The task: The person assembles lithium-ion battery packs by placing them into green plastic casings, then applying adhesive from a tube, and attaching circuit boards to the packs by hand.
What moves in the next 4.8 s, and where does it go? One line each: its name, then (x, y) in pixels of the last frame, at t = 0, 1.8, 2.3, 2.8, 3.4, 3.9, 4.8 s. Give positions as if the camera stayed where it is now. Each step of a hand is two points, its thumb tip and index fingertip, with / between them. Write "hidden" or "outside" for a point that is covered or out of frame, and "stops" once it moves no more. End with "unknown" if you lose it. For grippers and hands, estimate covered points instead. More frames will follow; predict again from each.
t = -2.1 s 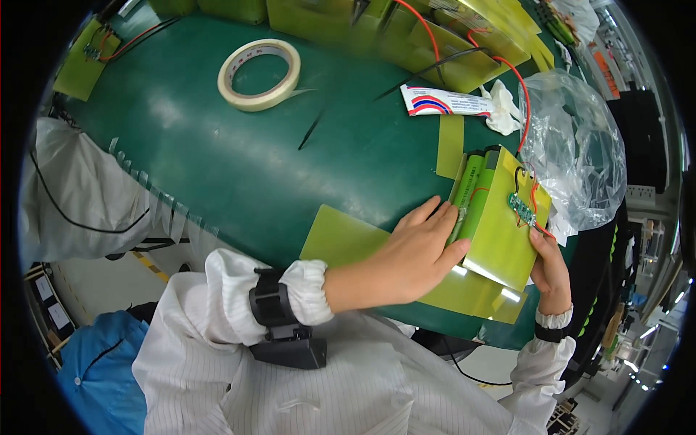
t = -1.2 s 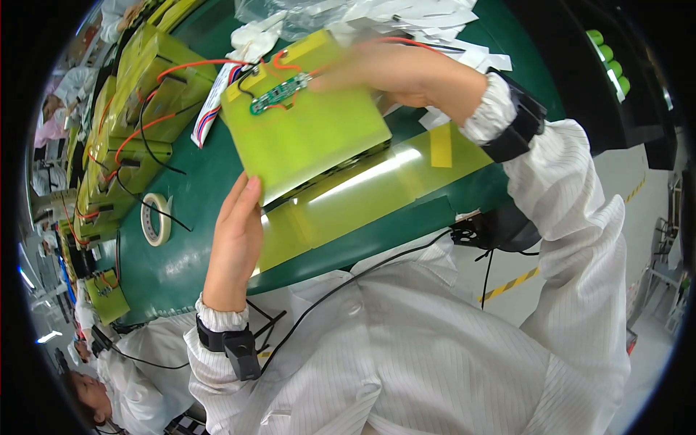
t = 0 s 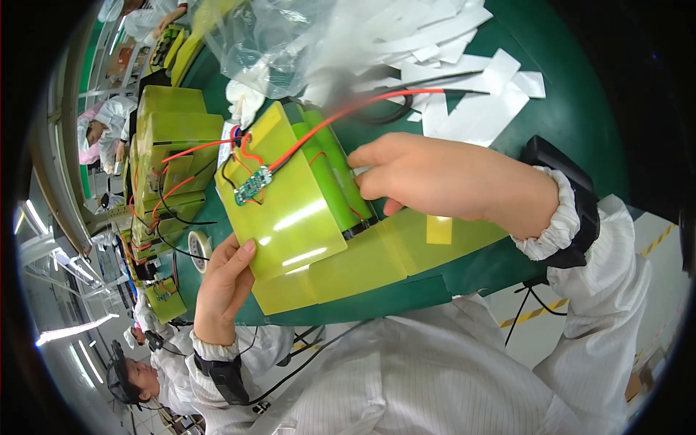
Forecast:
green battery pack with circuit board: (291, 190) (278, 221) (279, 220) (270, 226) (271, 221) (278, 228) (250, 261)
white paper backing strips: (487, 100) (468, 94) (450, 144) stops
left hand: (247, 242)/(264, 226) (281, 304)/(253, 257) (298, 274)/(284, 265) (294, 275)/(277, 268) (286, 288)/(264, 279) (294, 294)/(273, 284) (280, 294)/(261, 264)
right hand: (364, 194)/(363, 179) (414, 168)/(401, 112) (405, 244)/(384, 210) (372, 247)/(352, 213) (367, 240)/(359, 227) (377, 242)/(366, 222) (363, 239)/(353, 223)

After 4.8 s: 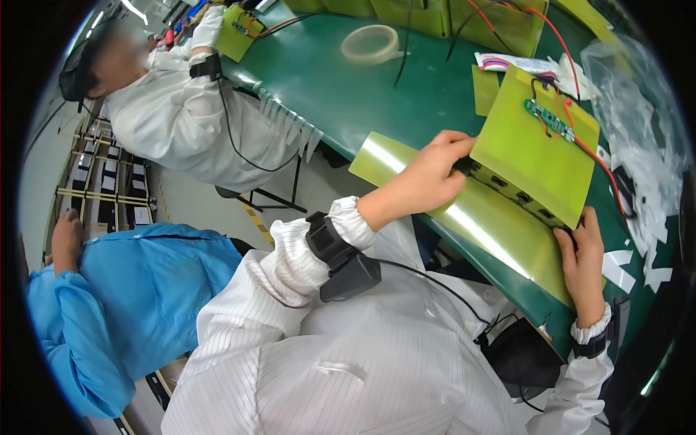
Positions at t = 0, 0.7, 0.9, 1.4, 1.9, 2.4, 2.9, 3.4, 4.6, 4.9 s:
long yellow-green insulation strip: (478, 217) (478, 217) (478, 217) (463, 200) (484, 202) (504, 186) (513, 192) (515, 192) (501, 197) (474, 217)
left hand: (454, 173)/(477, 143) (474, 168)/(494, 128) (452, 176)/(463, 137) (355, 176)/(368, 183) (376, 136)/(385, 155) (454, 111)/(458, 106) (489, 175)/(488, 121) (493, 168)/(498, 121) (462, 184)/(475, 139) (428, 198)/(443, 189)
right hand: (561, 232)/(564, 219) (559, 214)/(563, 201) (559, 219)/(568, 203) (602, 272)/(609, 250) (533, 272)/(556, 246) (564, 228)/(586, 193) (558, 225)/(593, 187) (561, 217)/(577, 182) (568, 234)/(588, 197) (564, 234)/(593, 204)

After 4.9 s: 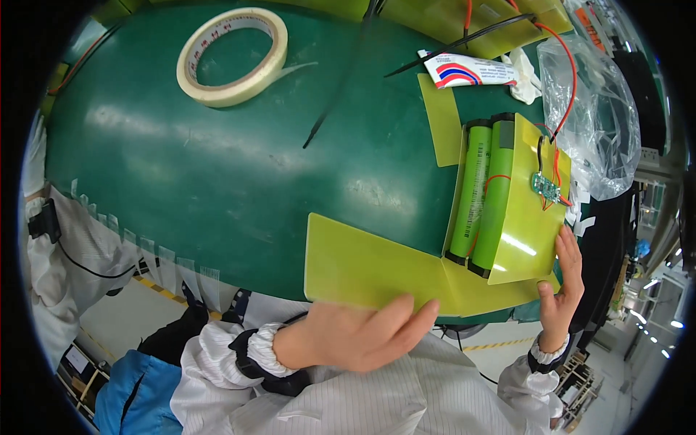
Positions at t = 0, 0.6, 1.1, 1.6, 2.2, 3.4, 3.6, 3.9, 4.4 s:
long yellow-green insulation strip: (435, 281) (436, 266) stops
white adhesive tube with red and blue stripes: (468, 71) (468, 71) (468, 71) (476, 66) (462, 80) (415, 314) (477, 290) (475, 279) (485, 277)
crumpled white glove: (524, 76) (524, 76) (524, 76) (524, 76) (524, 98) (379, 179) (372, 172) (397, 185) (380, 209)
left hand: (400, 314)/(426, 309) (361, 351)/(365, 349) (355, 297)/(353, 277) (431, 71)/(448, 58) (402, 96)/(422, 66) (378, 353)/(380, 302) (307, 251)/(302, 213) (352, 217)/(364, 184) (343, 234)/(364, 215)
right hand: (536, 280)/(557, 235) (561, 285)/(574, 240) (551, 308)/(572, 282) (543, 332)/(559, 312) (543, 315)/(555, 295) (403, 316)/(413, 303) (489, 303)/(486, 257) (500, 291)/(487, 245) (518, 291)/(496, 249)

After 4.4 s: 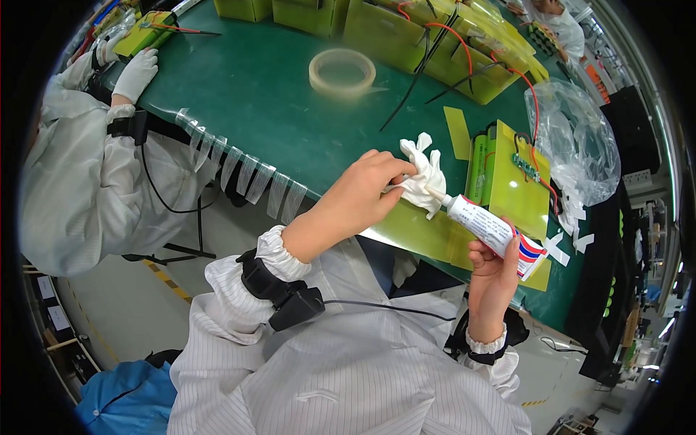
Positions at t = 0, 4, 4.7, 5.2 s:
white adhesive tube with red and blue stripes: (495, 234) hidden (565, 177) (475, 117)
crumpled white glove: (422, 176) hidden (443, 240) (399, 179)
left hand: (398, 188)/(413, 173) (464, 231)/(441, 227) (424, 240)/(425, 230) (374, 184)/(369, 172)

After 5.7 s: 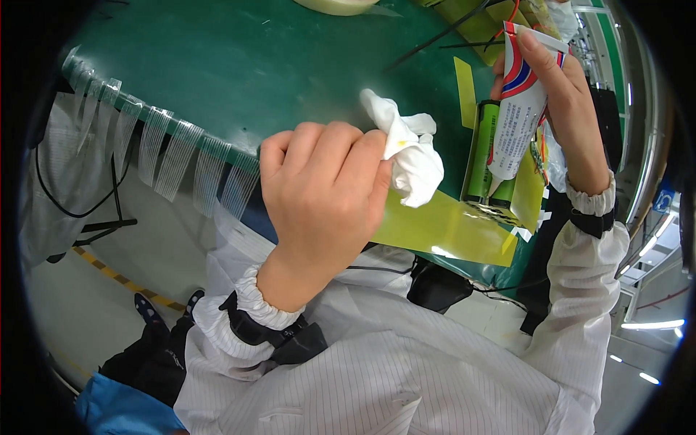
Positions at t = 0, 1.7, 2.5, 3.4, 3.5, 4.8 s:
white adhesive tube with red and blue stripes: (523, 103) (517, 123) (512, 129) (516, 128) (522, 126) (586, 192)
crumpled white glove: (408, 150) hidden hidden (403, 147) (403, 147) (428, 101)
right hand: (529, 39)/(501, 65) (504, 86)/(484, 100) (513, 99)/(483, 108) (530, 94)/(485, 103) (535, 93)/(488, 100) (623, 211)/(610, 191)

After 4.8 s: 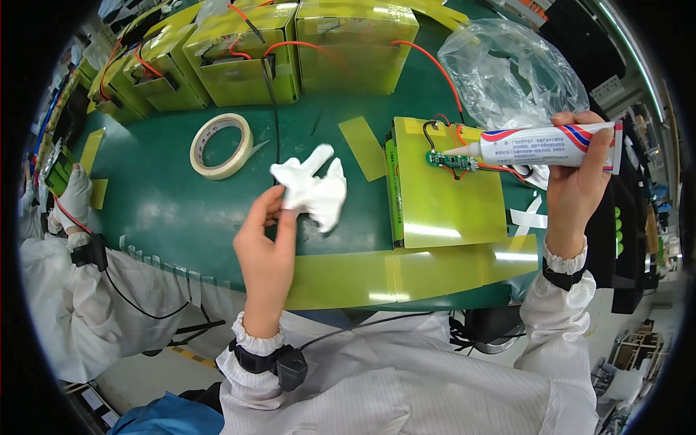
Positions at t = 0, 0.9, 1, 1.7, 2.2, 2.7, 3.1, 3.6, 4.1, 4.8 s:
white adhesive tube with red and blue stripes: (544, 147) (529, 152) (529, 151) (527, 150) (524, 148) (523, 144) (547, 143) (536, 159) stops
left hand: (291, 214)/(281, 191) (253, 256)/(250, 239) (253, 256)/(250, 240) (254, 255)/(254, 243) (405, 271)/(410, 231) (419, 258)/(431, 233) stops
right hand: (608, 129)/(577, 116) (598, 168)/(557, 125) (598, 169)/(557, 125) (591, 164)/(549, 120) (584, 171)/(541, 123) (582, 178)/(540, 117) (630, 157)/(576, 114) (608, 163)/(563, 131) (604, 183)/(558, 133) (600, 189)/(555, 131)

